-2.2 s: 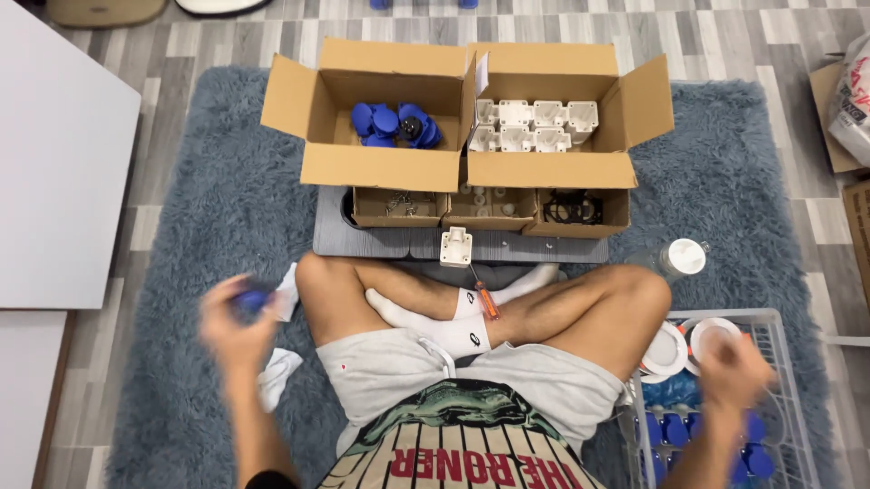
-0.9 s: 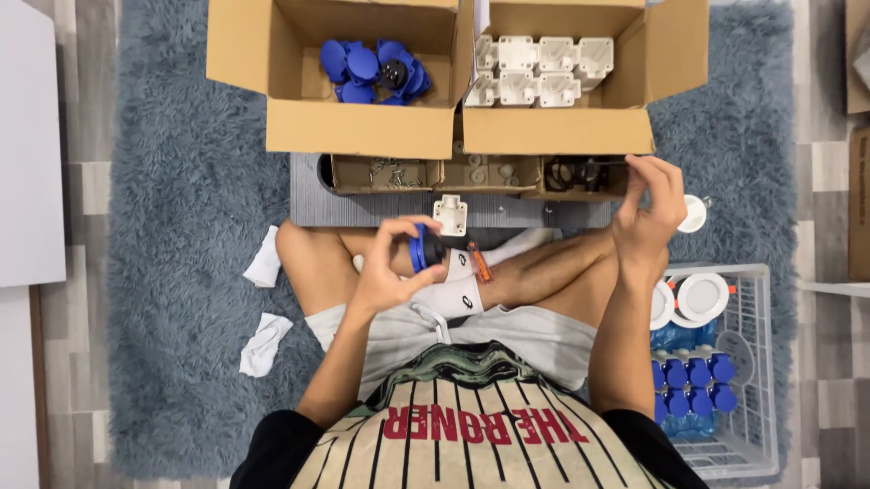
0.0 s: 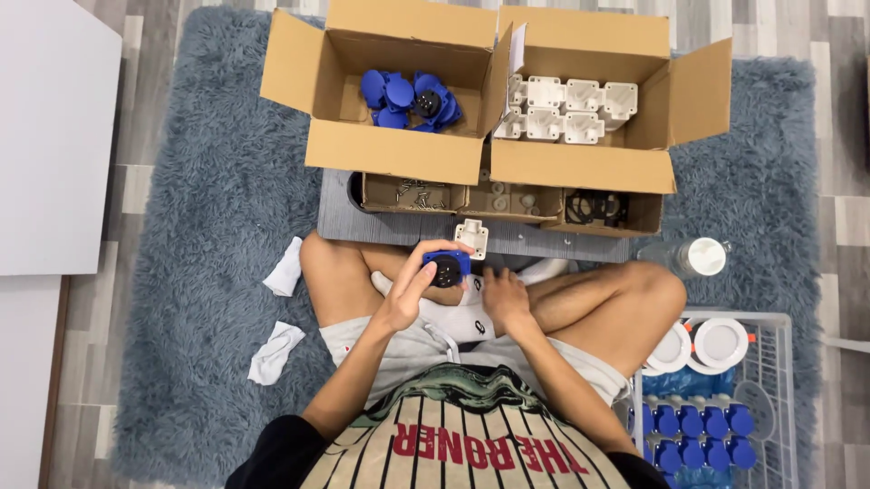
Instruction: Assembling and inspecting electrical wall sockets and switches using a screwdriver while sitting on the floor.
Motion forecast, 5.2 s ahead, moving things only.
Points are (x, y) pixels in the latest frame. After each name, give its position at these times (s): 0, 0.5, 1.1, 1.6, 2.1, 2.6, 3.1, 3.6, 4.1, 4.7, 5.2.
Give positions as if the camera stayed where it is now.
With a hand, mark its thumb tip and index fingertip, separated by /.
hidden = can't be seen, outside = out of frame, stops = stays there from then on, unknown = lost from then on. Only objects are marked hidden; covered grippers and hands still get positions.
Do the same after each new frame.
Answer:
blue and black socket with flip lid: (446, 268) (414, 265) (417, 272) (423, 272) (424, 275) (423, 274) (418, 272) (414, 267) (422, 269) (418, 268) (413, 259)
orange-handled screwdriver: (488, 270) (516, 310) (537, 320) (536, 321) (536, 322) (515, 330) (514, 327) (514, 327) (511, 330) (505, 337) (506, 326)
left hand: (431, 263)/(454, 245) (413, 253)/(431, 250) (440, 259)/(440, 261) (445, 261)/(442, 265) (449, 264)/(442, 273) (446, 259)/(441, 273) (441, 257)/(438, 272) (439, 251)/(433, 263) (448, 253)/(439, 267) (444, 255)/(435, 267) (440, 244)/(431, 259)
right hand: (485, 292)/(489, 274) (518, 319)/(512, 307) (533, 330)/(533, 313) (530, 326)/(528, 311) (528, 326)/(527, 310) (522, 326)/(511, 335) (522, 329)/(508, 320) (517, 332)/(510, 316) (518, 320)/(509, 333) (510, 332)/(491, 340) (513, 324)/(498, 320)

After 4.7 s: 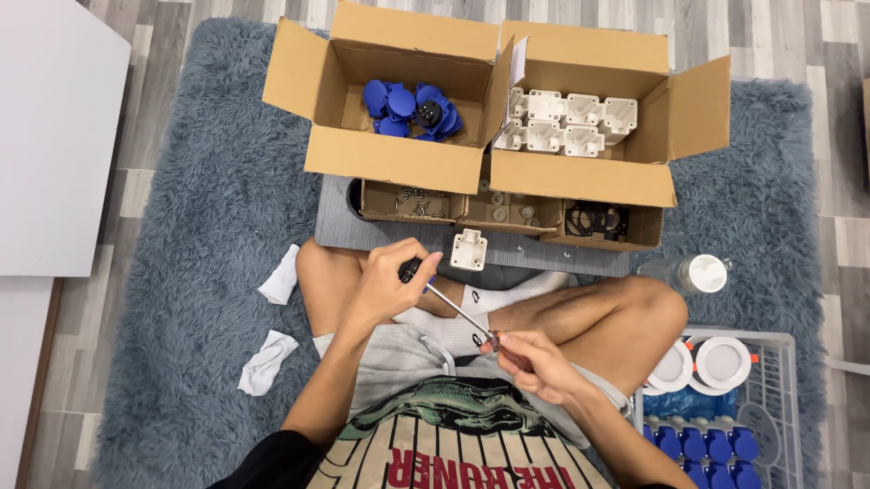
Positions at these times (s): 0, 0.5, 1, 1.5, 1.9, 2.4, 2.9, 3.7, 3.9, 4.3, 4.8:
blue and black socket with flip lid: (411, 270) (405, 261) (408, 260) (410, 263) (414, 265) (407, 271) (409, 265) (449, 295) (452, 298) (461, 310) (469, 329)
orange-handled screwdriver: (495, 340) (496, 330) (504, 333) (503, 334) (495, 348) (489, 347) (497, 318) (484, 282) stops
left hand: (435, 258)/(426, 270) (432, 247)/(423, 262) (435, 248)/(426, 261) (435, 252)/(425, 262) (437, 253)/(427, 264) (430, 257)/(420, 268) (433, 280)/(421, 244) (448, 284)/(467, 277) (450, 287)/(472, 284) (456, 288)/(482, 294) (464, 302)/(484, 337)
right hand: (502, 340)/(483, 349) (505, 333)/(490, 330) (503, 342)/(495, 328) (502, 342)/(493, 332) (498, 343)/(480, 353) (493, 341)/(475, 352) (496, 330)/(492, 311) (471, 318)/(474, 299) (467, 325)/(469, 287) (456, 325)/(464, 287) (499, 325)/(480, 311)

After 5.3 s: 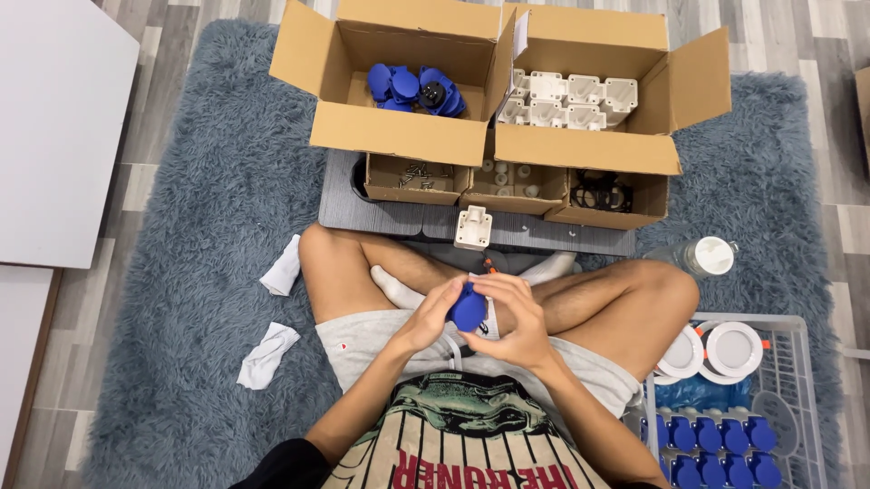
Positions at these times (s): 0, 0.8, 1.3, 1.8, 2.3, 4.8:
blue and black socket with flip lid: (469, 307) (473, 291) (476, 286) (475, 289) (447, 289) (445, 279)
left hand: (462, 284)/(488, 290) (483, 313)/(481, 270) (478, 303)/(475, 267) (477, 303)/(479, 268) (469, 315)/(449, 271) (453, 305)/(451, 246)
right hand: (459, 330)/(474, 286) (485, 300)/(486, 270) (484, 301)/(486, 266) (480, 300)/(480, 272) (527, 274)/(587, 309) (710, 478)/outside

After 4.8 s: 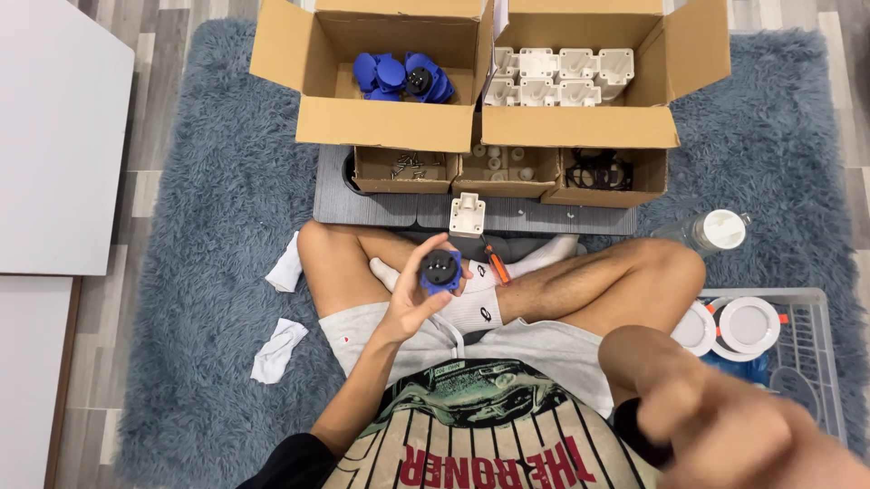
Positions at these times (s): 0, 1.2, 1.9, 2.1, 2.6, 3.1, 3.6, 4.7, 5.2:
blue and black socket with flip lid: (439, 270) (456, 283) (456, 279) (449, 273) (454, 272) (442, 246) (406, 82) (410, 67) (410, 67)
left hand: (449, 296)/(444, 237) (465, 302)/(452, 256) (457, 284)/(458, 256) (466, 293)/(453, 251) (460, 292)/(455, 250) (440, 240)/(454, 225) (419, 115)/(422, 105) (510, 320)/(486, 309) (519, 322)/(500, 314)
right hand: (695, 467)/outside (455, 290)/(456, 267) (456, 291)/(455, 262) (454, 295)/(454, 259) (475, 277)/(468, 263) (488, 266)/(526, 282) (482, 270)/(513, 283) (485, 256)/(479, 278) (480, 257)/(484, 278)

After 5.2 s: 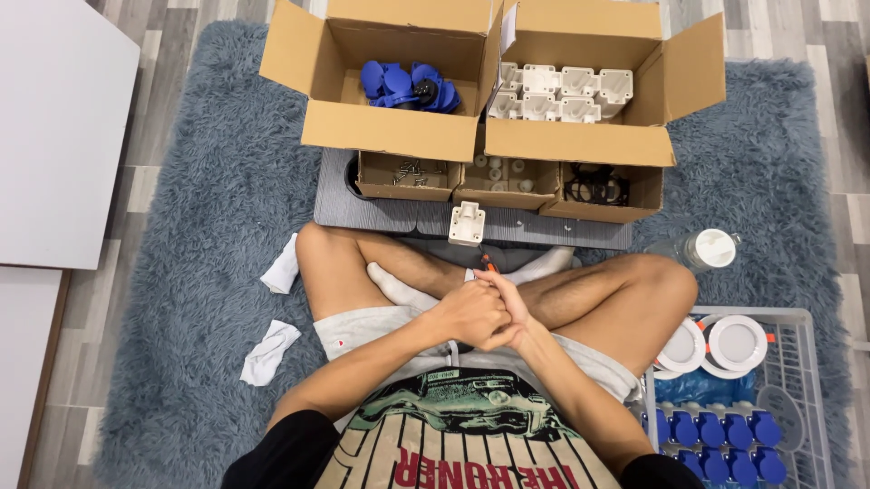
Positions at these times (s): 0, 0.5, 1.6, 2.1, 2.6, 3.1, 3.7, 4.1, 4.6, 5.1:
left hand: (516, 332)/(497, 324) (526, 322)/(509, 318) (477, 277)/(492, 258) (466, 270)/(502, 302) (483, 291)/(504, 315) (482, 284)/(489, 306) (485, 278)/(466, 302) (485, 277)/(467, 301) (486, 295)/(484, 319) (478, 301)/(492, 296)
right hand: (479, 266)/(483, 287) (496, 268)/(500, 292) (471, 306)/(475, 276) (472, 324)/(484, 336) (452, 335)/(476, 345) (446, 335)/(468, 333) (441, 333)/(456, 333) (452, 335)/(459, 341) (477, 315)/(477, 348) (470, 324)/(500, 344)

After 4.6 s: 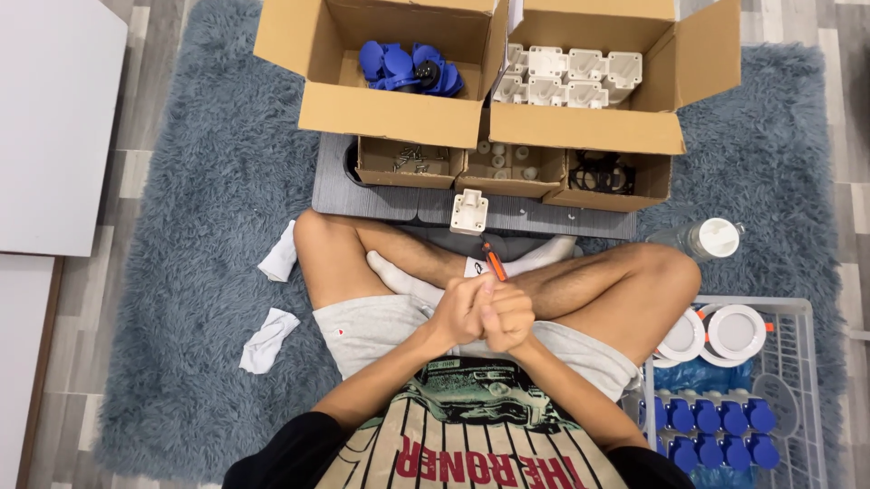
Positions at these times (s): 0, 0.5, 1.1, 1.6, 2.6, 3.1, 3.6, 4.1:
white square socket housing: (469, 212) (469, 212) (469, 212) (469, 212) (469, 212) (482, 217) (487, 225) (482, 229)
left hand: (491, 282)/(487, 306) (483, 290)/(497, 284) (477, 278)/(448, 311) (468, 263)/(434, 300) (469, 227)/(443, 239) (491, 244)/(472, 197) (500, 251)/(482, 210) (498, 251)/(478, 219)
right hand: (481, 304)/(480, 336) (474, 312)/(504, 332) (474, 306)/(528, 327) (491, 296)/(522, 315) (521, 239)/(527, 221) (511, 228)/(510, 227) (493, 217)/(491, 215) (494, 220)/(490, 215)

